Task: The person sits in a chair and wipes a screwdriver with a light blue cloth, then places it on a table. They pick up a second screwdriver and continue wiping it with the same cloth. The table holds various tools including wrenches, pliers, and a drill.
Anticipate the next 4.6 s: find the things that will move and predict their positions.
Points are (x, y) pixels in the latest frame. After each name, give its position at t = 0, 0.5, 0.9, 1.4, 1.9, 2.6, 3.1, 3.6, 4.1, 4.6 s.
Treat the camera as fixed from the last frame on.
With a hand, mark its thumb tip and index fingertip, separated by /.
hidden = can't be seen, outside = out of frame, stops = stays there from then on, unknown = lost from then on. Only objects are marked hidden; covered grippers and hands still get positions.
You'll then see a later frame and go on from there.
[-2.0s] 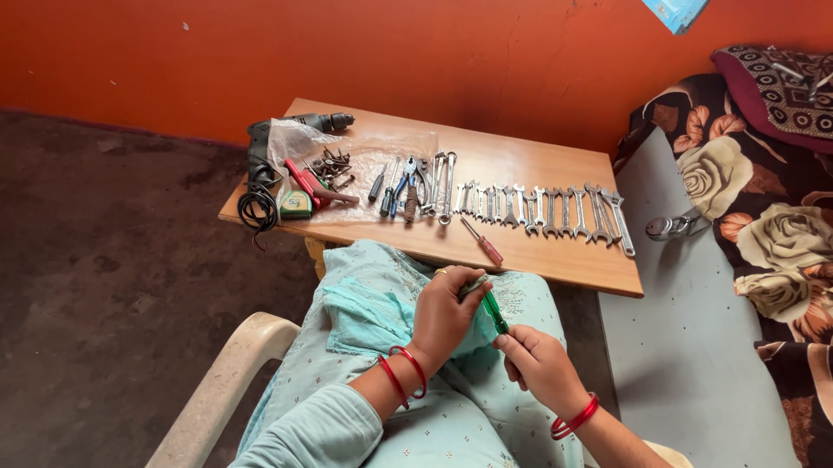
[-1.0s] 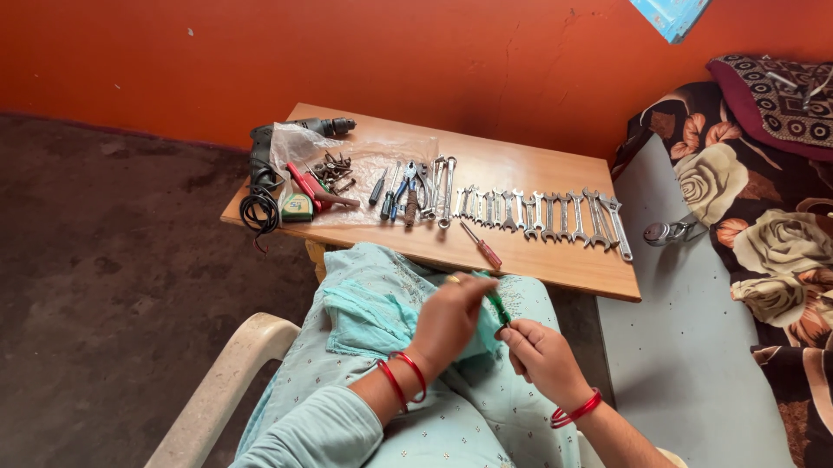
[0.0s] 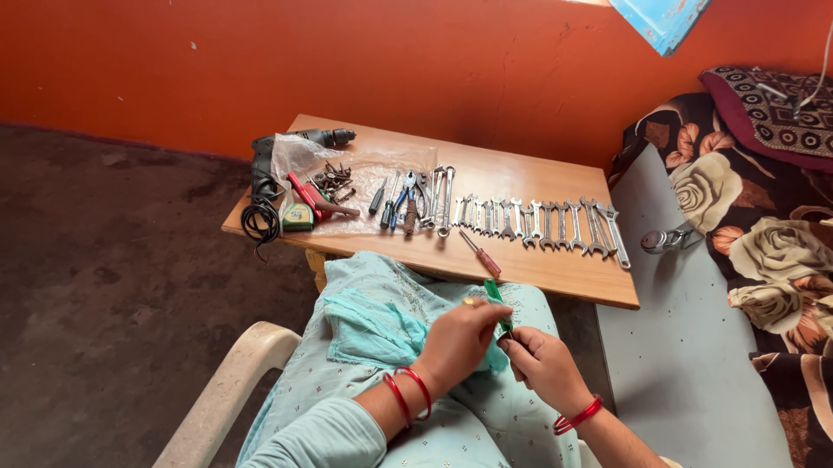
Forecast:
left hand: (494, 321)/(508, 310) (496, 325)/(508, 315) (491, 322)/(503, 312) (487, 318)/(499, 309) (480, 313)/(490, 303) (472, 293)/(475, 276) (467, 286)/(472, 275) (496, 323)/(499, 315) (499, 331)/(503, 324) (493, 327)/(497, 322)

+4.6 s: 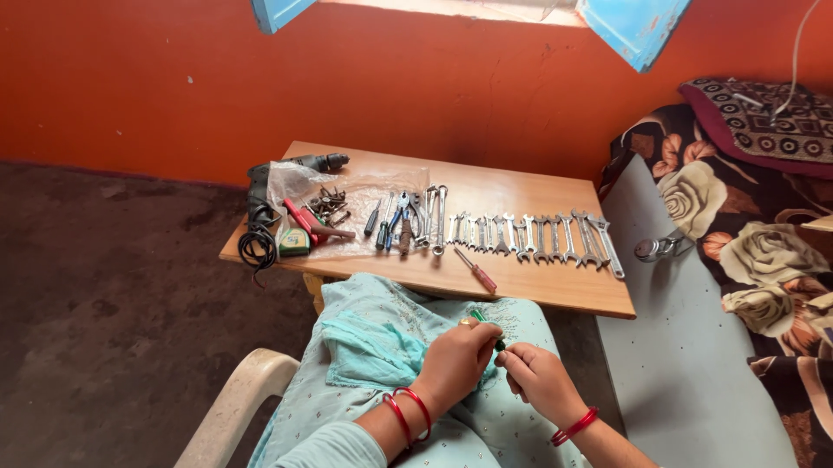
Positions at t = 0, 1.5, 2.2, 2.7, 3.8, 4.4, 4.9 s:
green-handled screwdriver: (498, 343) (502, 335) (473, 315) (482, 311) (532, 351) (524, 347) (522, 343)
light blue cloth: (393, 355) (406, 355) (404, 351) (404, 349) (413, 363) stops
left hand: (490, 340)/(494, 334) (497, 327)/(508, 342) (481, 314)/(486, 317) (496, 322)/(494, 326) (521, 360)/(525, 375) (519, 359)/(521, 370) (516, 359)/(512, 369)
right hand: (505, 353)/(496, 367) (508, 352)/(504, 366) (497, 357)/(497, 372) (505, 352)/(503, 364) (555, 318)/(542, 325) (548, 324)/(535, 319) (546, 323)/(533, 322)

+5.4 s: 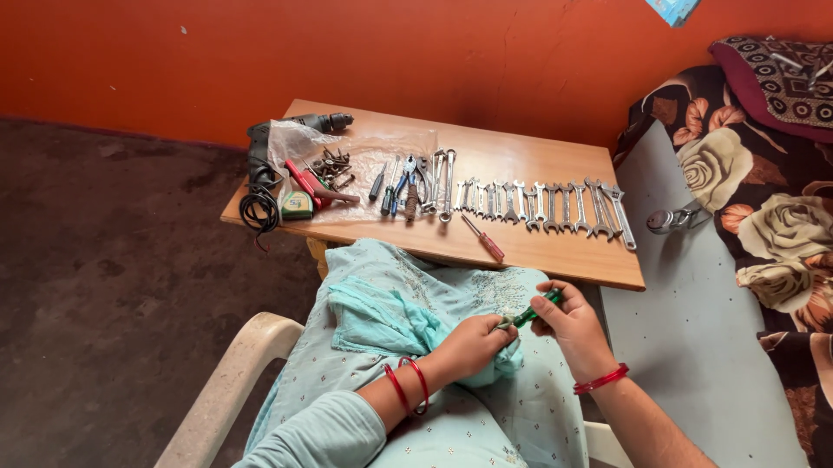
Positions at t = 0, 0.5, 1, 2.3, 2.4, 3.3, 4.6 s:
green-handled screwdriver: (526, 316) (526, 292) (511, 298) (500, 319) stops
light blue cloth: (411, 328) (413, 328) (409, 318) (396, 324) (396, 326) (393, 321) (399, 327)
left hand: (515, 331)/(510, 342) (515, 324)/(521, 332) (458, 280)/(467, 275) (489, 314)/(503, 301) (492, 315)/(503, 305) (478, 298)/(491, 279) (490, 298)/(500, 304)
right hand: (539, 298)/(539, 290) (522, 310)/(507, 307) (520, 316)/(506, 320) (503, 334)/(497, 342) (506, 330)/(498, 340) (508, 329)/(496, 341) (506, 335)/(498, 350)

